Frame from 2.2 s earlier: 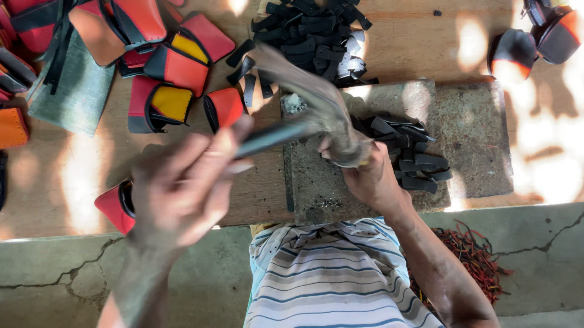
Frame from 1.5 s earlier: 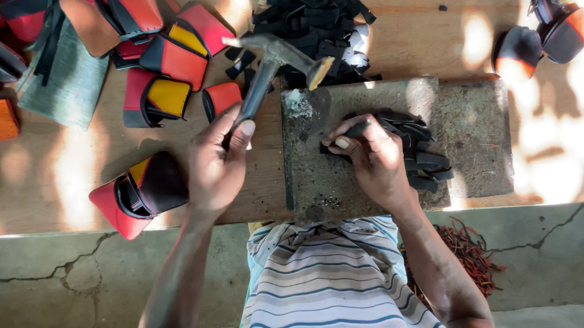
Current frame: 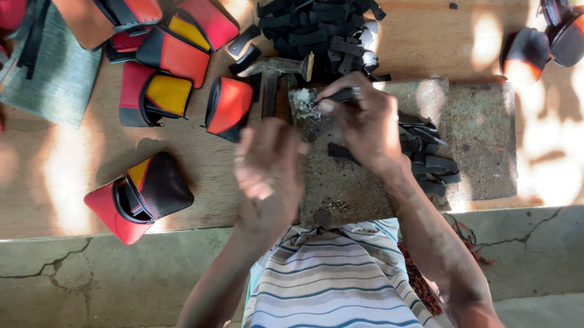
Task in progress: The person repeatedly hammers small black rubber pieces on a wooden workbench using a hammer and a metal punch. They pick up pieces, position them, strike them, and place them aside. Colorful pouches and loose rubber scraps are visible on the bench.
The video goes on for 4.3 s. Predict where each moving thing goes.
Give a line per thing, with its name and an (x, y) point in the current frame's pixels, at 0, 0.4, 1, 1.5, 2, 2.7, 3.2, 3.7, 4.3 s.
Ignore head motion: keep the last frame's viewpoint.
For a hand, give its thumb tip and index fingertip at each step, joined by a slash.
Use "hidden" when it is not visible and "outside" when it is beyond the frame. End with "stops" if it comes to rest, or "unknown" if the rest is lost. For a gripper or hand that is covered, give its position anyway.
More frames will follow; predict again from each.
metal claw hammer: (269, 96) (269, 96) (269, 96) (269, 96) (269, 98) (262, 99) (325, 126) (336, 145) (290, 115)
metal hole punch: (339, 96) (408, 116) (407, 130) (358, 139) (358, 141) (349, 148) (352, 148) (350, 153) (349, 148)
left hand: (300, 155)/(296, 142) (343, 162)/(341, 138) (329, 162)/(323, 143) (324, 169)/(322, 146) (283, 142)/(284, 131) (269, 135)/(257, 125) (268, 169)/(292, 127) (280, 173)/(315, 126) (262, 147)/(264, 103)
right hand: (329, 96)/(331, 93) (391, 119)/(401, 113) (392, 130)/(392, 127) (343, 147)/(347, 138) (344, 144)/(347, 134) (343, 154)/(339, 146) (344, 156)/(341, 150) stops

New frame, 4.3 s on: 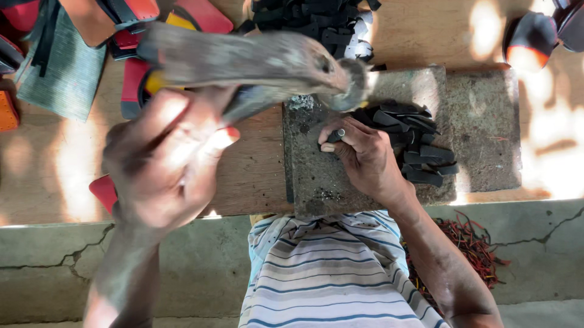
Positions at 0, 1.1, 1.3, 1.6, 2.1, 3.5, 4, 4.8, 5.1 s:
metal claw hammer: (255, 96) (264, 65) (293, 83) (316, 107) (282, 95) (317, 103) (304, 112) stops
metal hole punch: (336, 136) (333, 126) (349, 124) (357, 130) (342, 133) (354, 131) (379, 146) (378, 150) (376, 140)
small black rubber strip: (321, 141) (321, 141) (321, 141) (321, 141) (321, 141) (321, 141) (340, 143) hidden hidden
left hand: (232, 127)/(224, 81) (234, 112)/(239, 71) (280, 108)/(276, 78) (305, 125)/(302, 104) (266, 116)/(263, 86) (301, 123)/(298, 109) (324, 150)/(329, 139) (396, 108)/(392, 92) (378, 77)/(392, 74)
right hand: (333, 145)/(329, 140) (336, 142)/(328, 139) (335, 130)/(330, 128) (341, 134)/(338, 127) (336, 138)/(326, 131) (343, 134)/(336, 130) (362, 147)/(368, 142) (356, 148)/(363, 137) (358, 141)/(366, 129)

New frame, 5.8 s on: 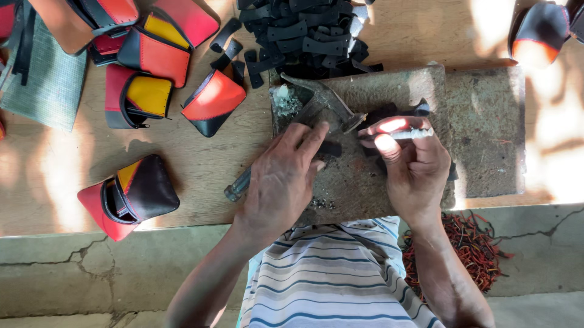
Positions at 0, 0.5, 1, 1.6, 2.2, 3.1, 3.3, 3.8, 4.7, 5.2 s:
metal claw hammer: (303, 117) (303, 117) (303, 117) (303, 117) (303, 117) (298, 119) (299, 118) (272, 100) (260, 108) (284, 101)
metal hole punch: (401, 135) (355, 145) (344, 141) (335, 146) (343, 144) (342, 138) (342, 140) (333, 143) stops
left hand: (320, 167)/(323, 125) (322, 165)/(316, 114) (244, 135)/(236, 105) (248, 137)/(242, 109) (253, 135)/(248, 109) (284, 143)/(269, 139) (284, 143)/(268, 137) (254, 134)/(244, 126) (197, 169)/(203, 129) (222, 147)/(228, 113)
right hand: (379, 137)/(384, 129) (346, 148)/(341, 142) (329, 147)/(327, 143) (325, 149)/(324, 145) (326, 149)/(328, 142) (332, 145)/(327, 140) (334, 146)/(326, 142) (340, 150)/(322, 144) (337, 150)/(325, 147) (335, 152)/(331, 151)

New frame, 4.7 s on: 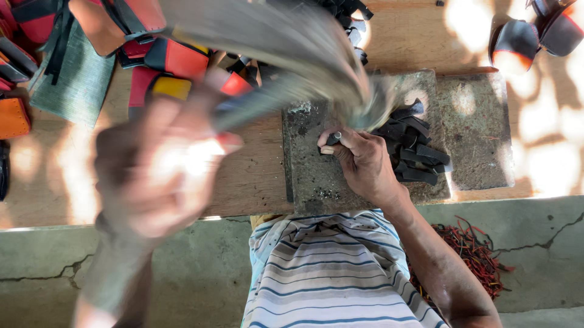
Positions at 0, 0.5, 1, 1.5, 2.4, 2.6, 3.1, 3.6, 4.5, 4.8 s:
metal claw hammer: (269, 98) (289, 97) (308, 92) (293, 105) (293, 105) (293, 105) (293, 105) (293, 105) (289, 104) (284, 97)
metal hole punch: (333, 138) (335, 140) (360, 126) (379, 121) (348, 129) (344, 129) (341, 130) (337, 135) (333, 138) (328, 138)
left hand: (217, 139)/(228, 99) (237, 130)/(243, 99) (297, 112)/(289, 102) (311, 152)/(328, 127) (314, 153)/(313, 136) (297, 142)/(302, 128) (248, 127)/(251, 113) (250, 125)/(253, 112) (241, 130)/(247, 100) (218, 126)/(239, 92)
right hand: (335, 145)/(324, 140) (333, 147)/(330, 144) (345, 127)/(347, 125) (364, 121)/(367, 117) (337, 134)/(335, 128) (330, 136)/(327, 130) (327, 136)/(326, 130) (331, 138)/(330, 134) (329, 146)/(321, 139) (335, 147)/(331, 146)

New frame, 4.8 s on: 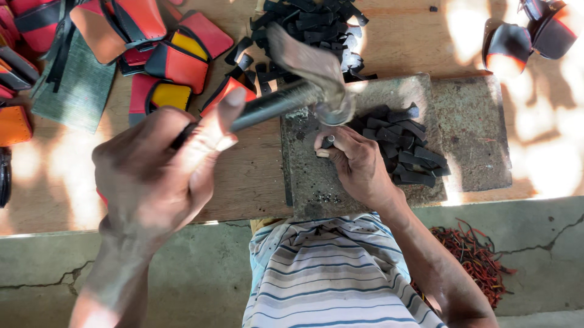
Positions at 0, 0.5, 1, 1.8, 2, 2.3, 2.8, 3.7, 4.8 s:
metal claw hammer: (283, 100) (274, 109) (315, 102) (316, 114) stops
metal hole punch: (328, 141) (329, 140) (345, 130) (372, 151) (376, 150) (382, 144) (379, 142) (361, 136) (351, 130)
small black rubber strip: (320, 150) (320, 150) (320, 150) (341, 124) hidden hidden hidden hidden hidden
small black rubber strip: hidden hidden hidden hidden hidden (365, 115) (341, 143) (334, 146) hidden
left hand: (220, 128)/(240, 95) (201, 135)/(228, 99) (300, 128)/(297, 99) (330, 126)/(330, 120) (322, 68)/(325, 46) (345, 123)/(358, 108) (310, 151)/(332, 135) (312, 150)/(321, 145) (326, 146)/(325, 139)
right hand: (334, 150)/(331, 149) (333, 150)/(319, 141) (330, 138)/(328, 133) (354, 153)/(359, 145) (357, 150)/(363, 143) (362, 144)/(369, 136) (364, 145)/(367, 135) (350, 139)/(349, 137) (337, 136)/(337, 131)

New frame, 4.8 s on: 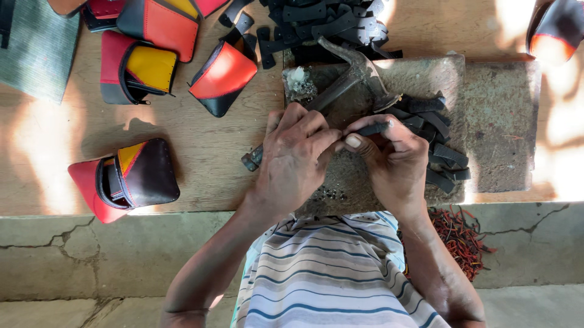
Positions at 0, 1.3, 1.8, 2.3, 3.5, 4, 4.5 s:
metal claw hammer: (327, 97) (327, 97) (327, 97) (327, 97) (287, 66) (304, 90) (310, 103)
metal hole punch: (368, 130) (359, 126) (361, 125) (356, 129) (350, 133) stops
left hand: (336, 145)/(337, 138) (246, 114)/(240, 106) (250, 111)/(248, 107) (272, 114)/(267, 108) (272, 112)/(259, 108) (247, 153)/(253, 137) (232, 149)/(271, 115)
right hand: (350, 136)/(351, 130) (339, 133)/(344, 126) (341, 131)/(345, 125) (350, 136)/(341, 131) (357, 144)/(336, 134) (347, 139)/(340, 136) (347, 142)/(344, 139)

